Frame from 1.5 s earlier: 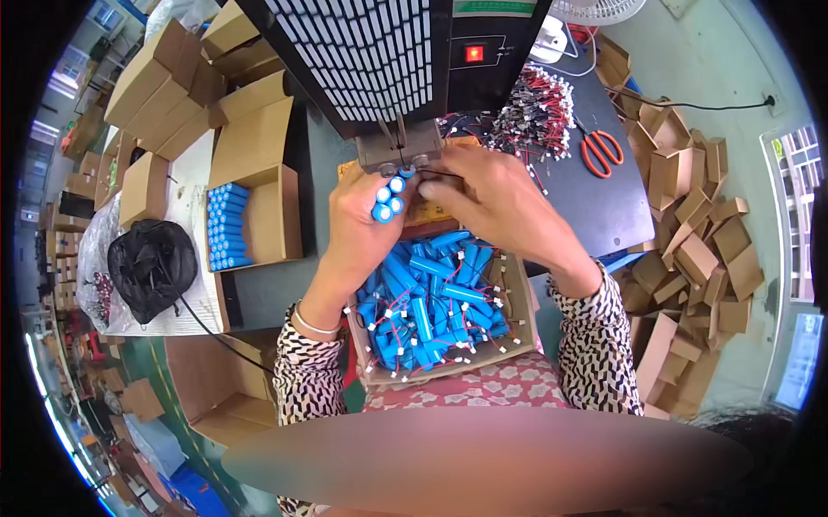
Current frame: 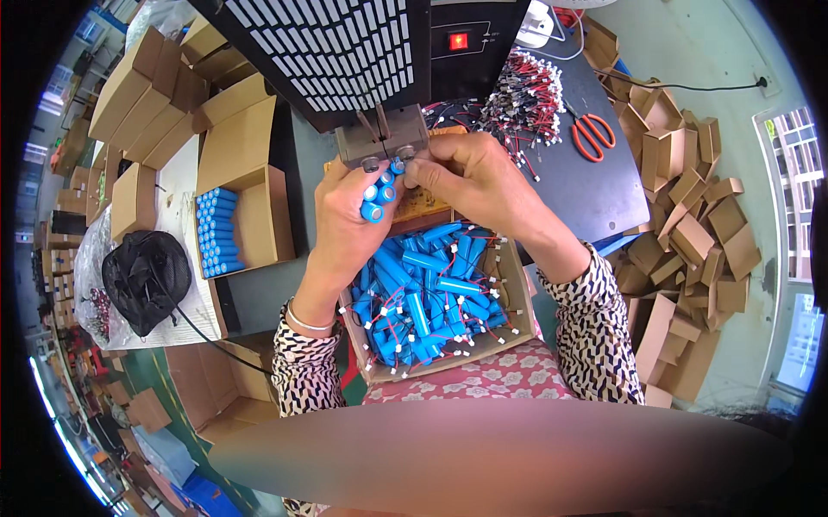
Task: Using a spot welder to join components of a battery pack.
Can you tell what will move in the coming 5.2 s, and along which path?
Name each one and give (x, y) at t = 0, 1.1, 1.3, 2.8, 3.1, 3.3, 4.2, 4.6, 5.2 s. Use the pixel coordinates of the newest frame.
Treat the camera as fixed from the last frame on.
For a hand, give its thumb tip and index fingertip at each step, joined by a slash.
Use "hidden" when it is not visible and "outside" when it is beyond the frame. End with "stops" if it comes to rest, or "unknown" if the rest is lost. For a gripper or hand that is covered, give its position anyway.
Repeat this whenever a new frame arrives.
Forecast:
bunch of blue battery cells: (378, 198) (386, 276) (352, 203) (353, 187) (364, 188) (377, 191) (377, 200) (376, 195) (342, 187)
blue battery cell: hidden hidden (370, 176) (373, 168) (389, 163) (399, 160) (396, 167) (396, 162) (387, 161)
left hand: (396, 183)/(395, 162) (417, 272)/(416, 244) (392, 189)/(386, 171) (386, 175)/(377, 158) (394, 174)/(391, 154) (402, 174)/(403, 154) (390, 185)/(399, 154) (400, 175)/(404, 152) (380, 168)/(367, 153)
right hand: (414, 169)/(417, 177) (533, 173)/(536, 160) (537, 169)/(529, 154) (473, 189)/(464, 170) (460, 179)/(465, 162) (437, 175)/(441, 169) (412, 164)/(422, 176) (423, 163)/(425, 165) (441, 212)/(426, 191)

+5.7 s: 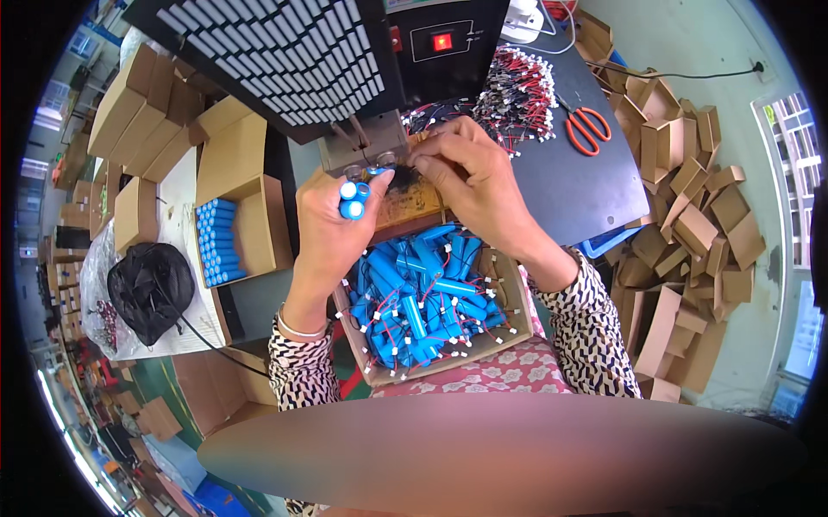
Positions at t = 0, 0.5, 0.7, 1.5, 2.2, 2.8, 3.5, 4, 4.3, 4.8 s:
bunch of blue battery cells: (353, 200) (365, 203) (367, 203) (369, 204) (335, 213) (330, 190) (373, 191) stops
blue battery cell: (378, 172) (389, 171) (388, 172) (388, 168) (411, 221) hidden hidden hidden hidden hidden
red and black wire lead with white plug: (420, 146) (419, 150) (410, 177) (409, 163) (434, 199) hidden hidden hidden hidden hidden
red and black wire lead with white plug: hidden hidden hidden hidden hidden (510, 135) (404, 164) (413, 169) (417, 164) (409, 166)
left hand: (387, 179)/(379, 178) (396, 178)/(381, 166) (387, 186)/(386, 168) (390, 181)/(383, 164) (380, 195)/(361, 186) (363, 172)/(360, 163) (378, 184)/(381, 162) (373, 186)/(385, 162) (387, 182)/(373, 171) (392, 183)/(385, 167)
right hand: (425, 159)/(423, 151) (440, 163)/(442, 156) (424, 171)/(412, 171) (399, 160)/(413, 161) (458, 193)/(451, 182) (519, 160)/(513, 144) (401, 169)/(411, 174) (411, 182)/(414, 167) (430, 214)/(425, 165) (414, 173)/(415, 167)

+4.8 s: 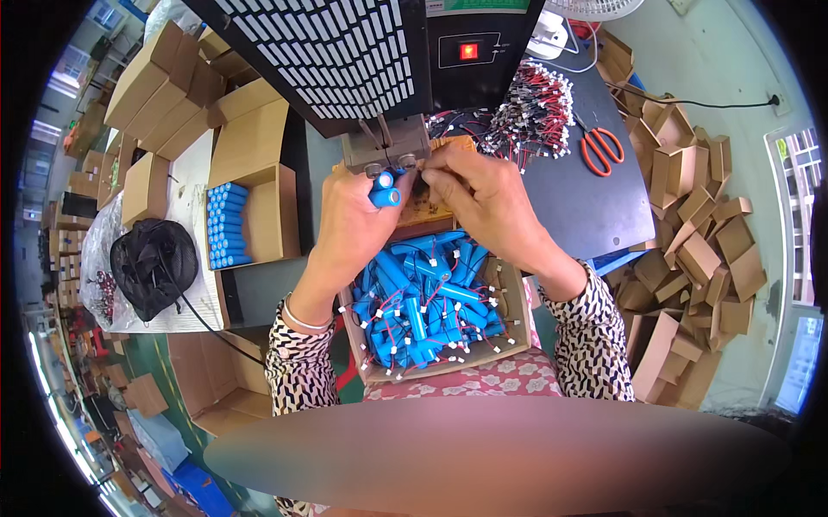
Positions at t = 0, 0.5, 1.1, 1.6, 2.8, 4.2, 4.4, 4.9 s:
bunch of blue battery cells: (384, 190) (386, 194) (394, 198) (387, 266) (393, 200) (399, 190) (399, 192) (391, 188)
red and black wire lead with white plug: (427, 169) (417, 200) (424, 166) hidden hidden hidden hidden hidden
left hand: (408, 184)/(402, 168) (388, 193)/(399, 163) (388, 198)/(401, 165) (413, 252)/(417, 216) (405, 183)/(410, 160) (402, 191)/(406, 157) (401, 192)/(406, 156) (395, 187)/(396, 164)
right hand: (431, 177)/(432, 170) (427, 190)/(425, 186) (414, 172)/(427, 173) (505, 152)/(499, 147) (428, 175)/(429, 170) (428, 170)/(432, 168) (421, 170)/(427, 171) (432, 151)/(435, 159)

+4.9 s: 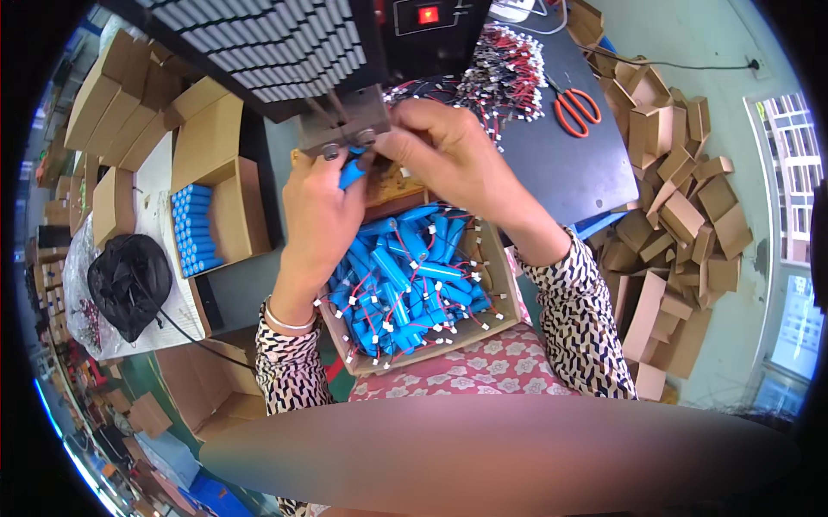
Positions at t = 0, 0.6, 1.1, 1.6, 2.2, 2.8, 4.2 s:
bunch of blue battery cells: (352, 173) (325, 191) (358, 159) (368, 152) (366, 150) (366, 152) hidden
red and black wire lead with white plug: hidden hidden (512, 126) (392, 151) (404, 149) (387, 148) hidden
left hand: (357, 171)/(355, 147) (344, 195)/(344, 193) (363, 169)/(365, 147) (370, 163)/(373, 139) (363, 168)/(358, 158) (370, 160)/(365, 147) (214, 234)/(210, 225)
right hand: (391, 130)/(395, 137) (490, 142)/(483, 130) (521, 130)/(525, 115) (390, 157)/(391, 155) (405, 160)/(396, 139) (395, 154)/(391, 146) (488, 154)/(489, 143)

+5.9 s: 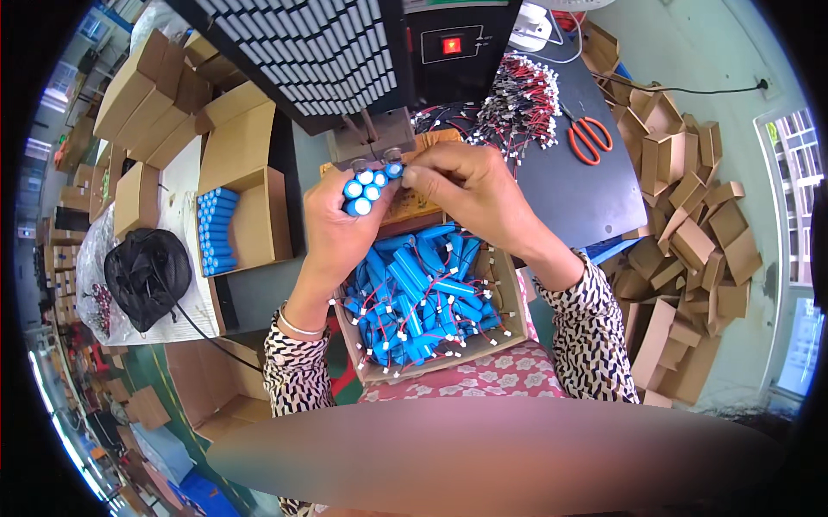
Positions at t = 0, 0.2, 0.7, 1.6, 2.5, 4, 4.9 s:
bunch of blue battery cells: (364, 190) (364, 190) (359, 192) (335, 183) (370, 199) (367, 195) (377, 193)
blue battery cell: (393, 169) (394, 170) (387, 173) (380, 184) (384, 175) hidden hidden
red and black wire lead with white plug: hidden hidden hidden hidden hidden (441, 183) (413, 162)
left hand: (389, 184)/(376, 173) (395, 183)/(384, 168) (391, 184)/(377, 168) (376, 181)/(366, 164) (389, 188)/(384, 169) (389, 178)/(384, 166) (393, 178)/(394, 164)
right hand: (411, 176)/(411, 174) (405, 165)/(417, 177) (403, 173)/(421, 177) (440, 227)/(422, 217) (401, 165)/(413, 168) (456, 188)/(451, 182) (414, 163)/(416, 168)

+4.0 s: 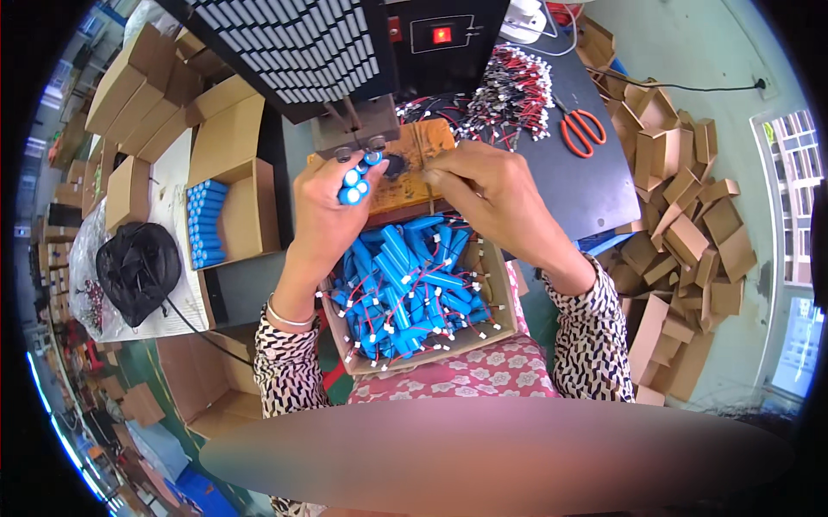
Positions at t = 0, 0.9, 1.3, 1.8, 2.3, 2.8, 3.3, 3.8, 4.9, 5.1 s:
bunch of blue battery cells: (354, 185) (364, 183) (365, 179) (345, 177) (357, 187) (341, 194) (339, 196) (344, 192) (354, 196) (357, 192)
red and black wire lead with white plug: (430, 173) (400, 151) (425, 145) (398, 164) (397, 151) (406, 155) hidden hidden hidden hidden
red and black wire lead with white plug: hidden hidden hidden hidden hidden hidden (494, 142) (515, 153) (399, 156) (404, 151)
left hand: (377, 168)/(372, 156) (381, 168)/(381, 153) (385, 165)/(362, 180) (369, 167)/(364, 152) (380, 169)/(372, 149) (362, 175)/(364, 150) (365, 175)/(360, 151) (370, 174)/(361, 153) (376, 177)/(371, 153) (381, 173)/(376, 148)
right hand: (444, 178)/(440, 172) (401, 152)/(404, 157) (451, 147)/(448, 136) (407, 179)/(404, 170) (388, 152)/(399, 158) (405, 163)/(403, 160) (499, 149)/(508, 142) (516, 182)/(520, 171) (391, 163)/(399, 167) (395, 158)/(405, 169)

